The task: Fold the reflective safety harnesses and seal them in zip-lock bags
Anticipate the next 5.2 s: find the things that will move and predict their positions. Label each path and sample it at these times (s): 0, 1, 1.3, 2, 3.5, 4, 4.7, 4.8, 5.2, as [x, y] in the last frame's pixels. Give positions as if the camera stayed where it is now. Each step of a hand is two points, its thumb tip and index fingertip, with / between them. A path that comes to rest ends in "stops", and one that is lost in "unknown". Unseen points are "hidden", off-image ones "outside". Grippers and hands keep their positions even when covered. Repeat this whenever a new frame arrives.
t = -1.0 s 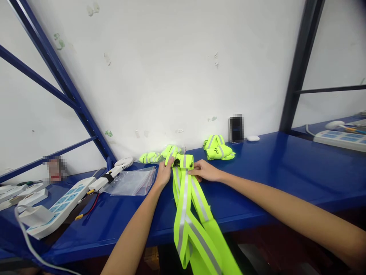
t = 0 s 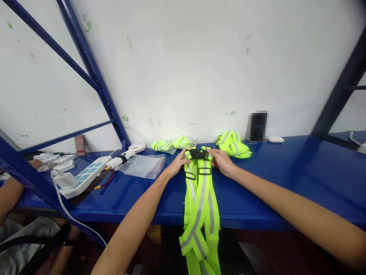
left hand: [192, 162]/[194, 148] [195, 158]/[195, 156] [195, 161]/[197, 157] [200, 160]/[198, 155] [198, 157]/[198, 155] [201, 160]/[198, 155] [197, 156]/[196, 153] [194, 154]/[193, 150] [193, 151]/[194, 148]
right hand: [206, 150]/[207, 156] [200, 159]/[199, 152] [200, 160]/[200, 155] [202, 157]/[196, 154] [205, 149]/[205, 147] [202, 154]/[203, 146] [202, 153]/[198, 151] [203, 153]/[199, 150] [209, 154]/[201, 149]

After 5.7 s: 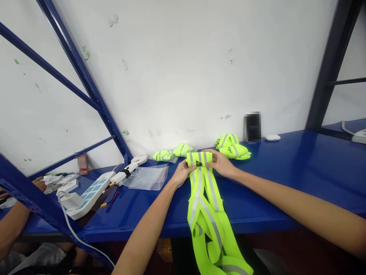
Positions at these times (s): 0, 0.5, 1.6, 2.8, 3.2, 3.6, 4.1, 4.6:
neon yellow reflective safety harness: [207, 208] [219, 204] [208, 198] [206, 187] [206, 190] [210, 184] [209, 185] [205, 172]
left hand: [199, 167]/[197, 160] [196, 164]/[195, 155] [193, 165]/[180, 148] [195, 162]/[197, 157] [199, 165]/[197, 162] [201, 167]/[200, 160] [190, 156]/[199, 157] [190, 158]/[188, 154]
right hand: [206, 165]/[201, 151] [207, 163]/[200, 159] [202, 161]/[201, 153] [204, 157]/[205, 148] [203, 161]/[204, 151] [206, 161]/[207, 153] [209, 164]/[203, 163] [207, 155]/[203, 149]

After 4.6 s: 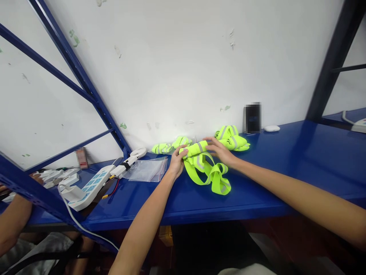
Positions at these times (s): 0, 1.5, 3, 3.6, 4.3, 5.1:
neon yellow reflective safety harness: [204, 163] [211, 164] [198, 159] [201, 159] [196, 152] [200, 150]
left hand: [189, 150]/[186, 146] [200, 160]/[197, 150] [186, 154]/[188, 146] [191, 150]/[191, 145] [193, 154]/[186, 143] [196, 157]/[190, 145]
right hand: [205, 147]/[202, 141] [204, 159]/[201, 147] [202, 152]/[199, 147] [202, 154]/[197, 142] [202, 154]/[198, 148] [201, 158]/[203, 139]

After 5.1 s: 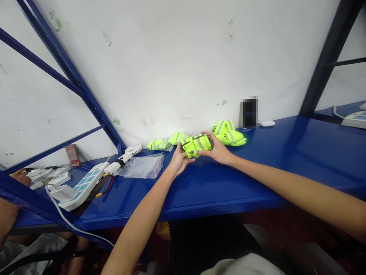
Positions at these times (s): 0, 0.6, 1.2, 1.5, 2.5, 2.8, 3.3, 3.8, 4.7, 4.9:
neon yellow reflective safety harness: [197, 146] [196, 152] [195, 154] [194, 154] [201, 156] [200, 157] [199, 146] [200, 149] stops
clear zip-lock bag: [143, 167] [143, 167] [143, 167] [143, 167] [143, 167] [149, 166] [167, 152] [177, 155] [178, 152] [177, 152]
left hand: [193, 152]/[187, 140] [197, 153]/[190, 144] [197, 154]/[186, 150] [195, 155]/[185, 151] [192, 154]/[188, 149] [156, 163]/[148, 164] [177, 145]/[175, 151] [189, 152]/[191, 156] [200, 160]/[196, 141] [200, 160]/[196, 141]
right hand: [198, 153]/[200, 134] [200, 152]/[201, 142] [200, 147]/[194, 141] [198, 152]/[191, 150] [199, 156]/[195, 153] [199, 154]/[195, 153] [201, 143]/[198, 140] [201, 143]/[197, 140] [204, 144]/[200, 143] [203, 145]/[199, 143]

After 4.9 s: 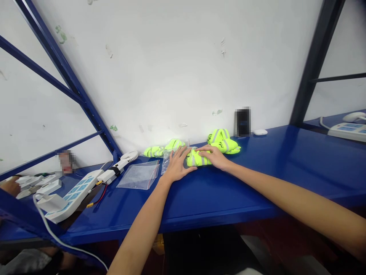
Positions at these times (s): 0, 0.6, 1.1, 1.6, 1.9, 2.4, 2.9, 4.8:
neon yellow reflective safety harness: [198, 158] [198, 157] [199, 158] [196, 160] [194, 159] [193, 163] [189, 165] [190, 191]
clear zip-lock bag: [173, 160] [175, 161] [177, 162] [175, 166] [175, 164] [176, 166] [180, 168] [189, 190]
left hand: [196, 168]/[192, 149] [200, 167]/[197, 149] [203, 166]/[203, 151] [202, 168]/[192, 147] [201, 169]/[192, 150] [201, 172]/[194, 151] [199, 173]/[195, 156] [188, 155]/[193, 164]
right hand: [199, 153]/[195, 151] [197, 154]/[203, 145] [199, 154]/[202, 150] [196, 154]/[199, 148] [198, 154]/[197, 151] [195, 158]/[198, 155] [194, 170]/[195, 173] [196, 160]/[206, 164]

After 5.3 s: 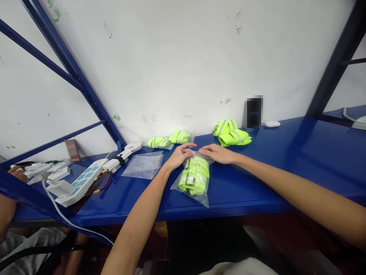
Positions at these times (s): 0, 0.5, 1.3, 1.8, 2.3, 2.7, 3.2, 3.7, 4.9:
neon yellow reflective safety harness: [194, 176] [196, 171] [196, 176] [196, 176] [197, 176] [196, 176] [197, 176] [196, 174] [189, 151]
clear zip-lock bag: [193, 177] [194, 172] [196, 176] [196, 176] [196, 176] [196, 176] [197, 176] [196, 174] [189, 151]
left hand: [195, 154]/[197, 146] [195, 152]/[197, 148] [198, 150]/[198, 154] [196, 149]/[195, 153] [199, 150]/[197, 153] [200, 151]/[199, 155] [201, 153]/[201, 155] [199, 153]/[196, 156] [191, 147]/[195, 158]
right hand: [200, 153]/[201, 159] [200, 153]/[200, 156] [199, 153]/[201, 157] [200, 156]/[201, 156] [200, 153]/[201, 155] [200, 153]/[201, 156] [201, 154]/[201, 157] [200, 155]/[203, 159] [209, 129]/[205, 131]

